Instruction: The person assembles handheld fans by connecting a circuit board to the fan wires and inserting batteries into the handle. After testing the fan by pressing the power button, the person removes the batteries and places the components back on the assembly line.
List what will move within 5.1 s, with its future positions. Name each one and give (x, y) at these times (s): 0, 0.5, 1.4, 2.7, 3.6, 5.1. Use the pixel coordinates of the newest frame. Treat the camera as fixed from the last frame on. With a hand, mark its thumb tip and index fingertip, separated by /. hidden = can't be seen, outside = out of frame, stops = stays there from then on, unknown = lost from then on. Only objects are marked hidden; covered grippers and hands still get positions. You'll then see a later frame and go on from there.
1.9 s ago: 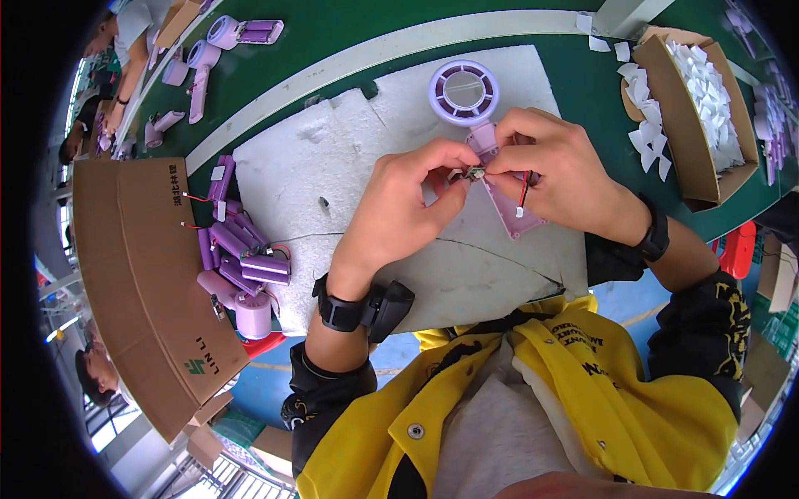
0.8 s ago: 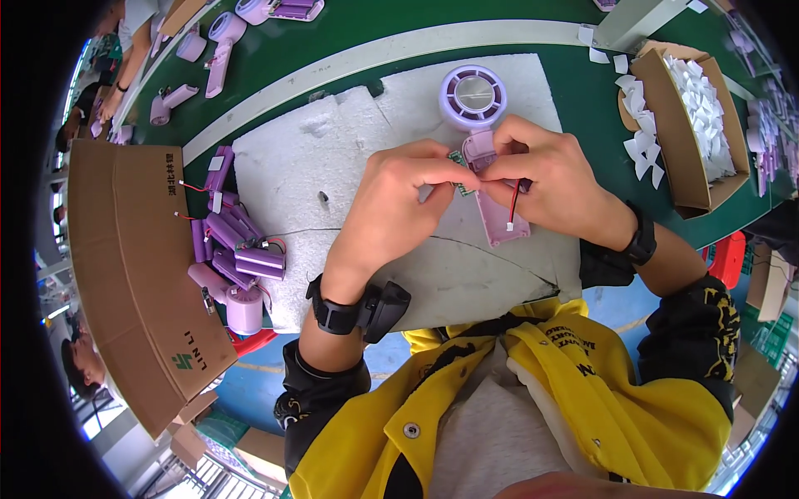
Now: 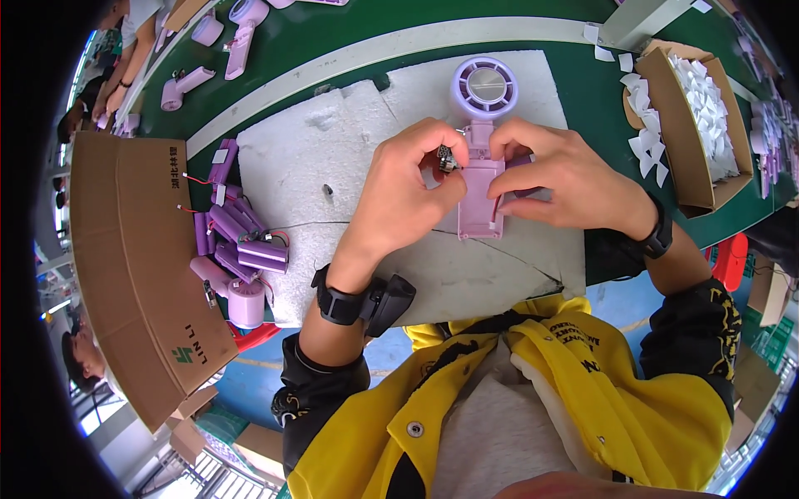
small green circuit board: (446, 160) (443, 159) hidden (471, 151) (489, 154) (485, 154)
purple battery pack with wires: (524, 177) (549, 176) (535, 176) (535, 180) (533, 179) (530, 190)
left hand: (456, 179)/(462, 159) (459, 179)/(457, 166) (475, 178)/(481, 164) (460, 178)/(474, 139) (462, 174)/(475, 146) (477, 180)/(476, 143)
right hand: (510, 207)/(503, 193) (512, 180)/(507, 167) (500, 180)/(496, 172) (498, 183)/(499, 176) (488, 173)/(492, 137) (496, 160)/(497, 140)

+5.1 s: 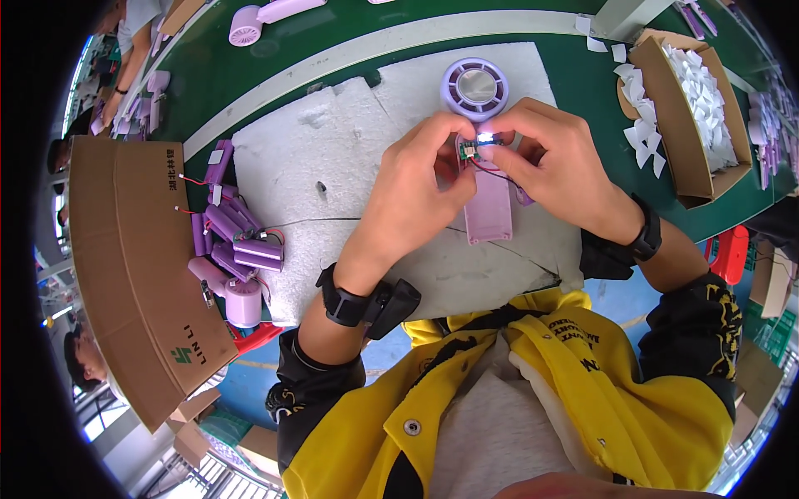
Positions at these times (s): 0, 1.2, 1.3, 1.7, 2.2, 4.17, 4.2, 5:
lilac handheld fan with open handle: (482, 145) (489, 143) (491, 144) (493, 142) (491, 146) (463, 124) (463, 124) (457, 121)
small green circuit board: (478, 147) (486, 156) (489, 157) (490, 155) (495, 150) (465, 135) stops
purple battery pack with wires: (524, 182) (535, 169) (536, 168) (540, 169) hidden (518, 151) (518, 151) (523, 146)
white adhesive backing paper: hidden hidden hidden hidden hidden (528, 140) (528, 140) (623, 76)
left hand: (471, 174)/(469, 137) (479, 177)/(477, 142) (483, 177)/(481, 143) (487, 177)/(484, 144) (478, 154)/(494, 139) (448, 154)/(468, 125) (449, 154)/(469, 125) (445, 158)/(463, 129)
right hand: (489, 153)/(490, 133) (503, 161)/(501, 144) (506, 163)/(502, 146) (510, 159)/(506, 142) (505, 150)/(503, 132) (537, 163)/(543, 158) (537, 164)/(543, 160) (624, 94)/(621, 63)

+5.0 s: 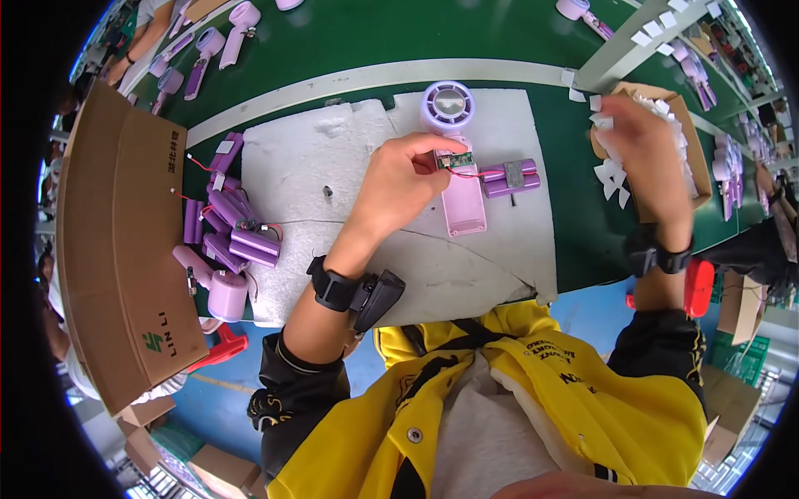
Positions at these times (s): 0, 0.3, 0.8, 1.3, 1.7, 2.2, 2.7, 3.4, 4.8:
purple battery pack with wires: (511, 177) (518, 193) (513, 225) (480, 221) (476, 211) (475, 212) (475, 211) (478, 204) (473, 201)
left hand: (441, 181)/(460, 157) (453, 178)/(468, 150) (455, 183)/(468, 156) (453, 177)/(466, 154) (446, 179)/(465, 152) (450, 179)/(471, 155) (447, 181)/(470, 154) (450, 178)/(472, 153) (462, 201)/(469, 149)
right hand: (601, 136)/(601, 110) (515, 208)/(490, 168) (529, 268)/(477, 197) (492, 254)/(470, 191) (491, 241)/(473, 187) (492, 242)/(485, 209) (490, 240)/(501, 217) (490, 232)/(508, 211) (488, 222)/(497, 175)

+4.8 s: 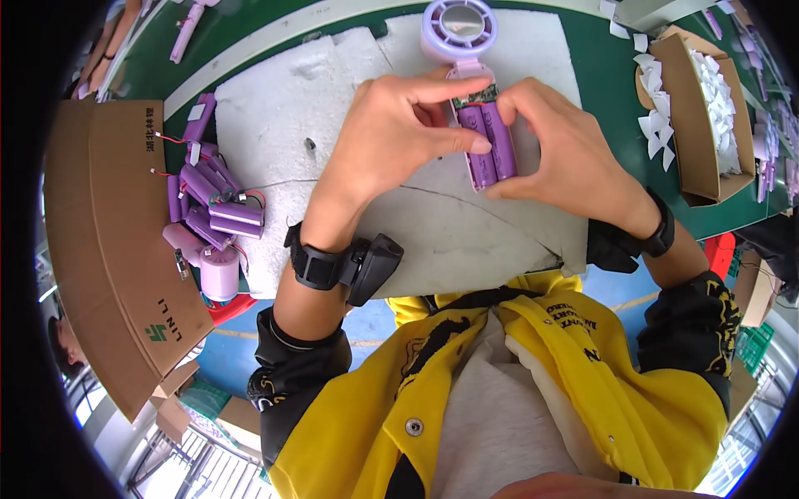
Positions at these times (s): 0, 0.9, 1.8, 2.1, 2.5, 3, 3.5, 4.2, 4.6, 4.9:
lilac handheld fan with open handle: (471, 82) (465, 106) (461, 111) (416, 128) (360, 163) outside outside outside stops
small green circuit board: (476, 95) (496, 108) (501, 115) (505, 112) (516, 112) hidden hidden hidden hidden hidden
purple battery pack with wires: (487, 145) (493, 180) (485, 189) (451, 199) (417, 215) outside outside outside stops
lilac handheld fan with open handle: hidden outside outside outside outside outside outside outside (616, 59) (606, 19)
left hand: (473, 146)/(481, 83) (508, 149)/(510, 90) (511, 154)/(517, 99) (517, 154)/(527, 99) (526, 152)/(536, 101) (513, 111)/(514, 60) (521, 105)/(524, 69) (531, 113)/(535, 87) (538, 111)/(536, 89) (497, 26)/(478, 74)
right hand: (504, 170)/(516, 116) (513, 118)/(510, 108) (512, 127)/(509, 119) (537, 171)/(519, 129) (545, 193)/(530, 121) outside outside (632, 54)/(608, 1) (656, 84)/(638, 36) outside

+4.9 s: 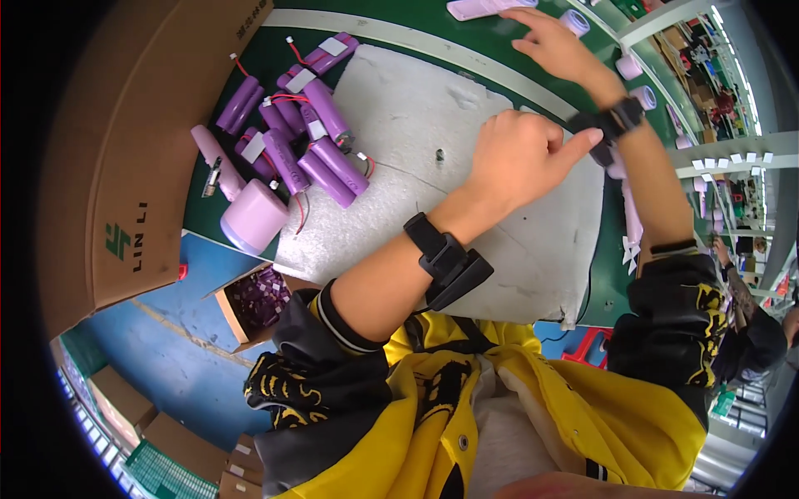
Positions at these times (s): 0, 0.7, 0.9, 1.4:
lilac handheld fan with open handle: (492, 6) (564, 141) (555, 149) (540, 180)
purple battery pack with wires: (327, 110) (327, 110) (327, 110) (362, 91)
left hand: (586, 146)/(550, 167) (555, 125)/(543, 102) (553, 163)/(553, 141) (529, 177)/(537, 151)
right hand: (515, 41)/(503, 14) (582, 193)/(578, 184) (575, 200)/(567, 183) (348, 82)/(346, 70)

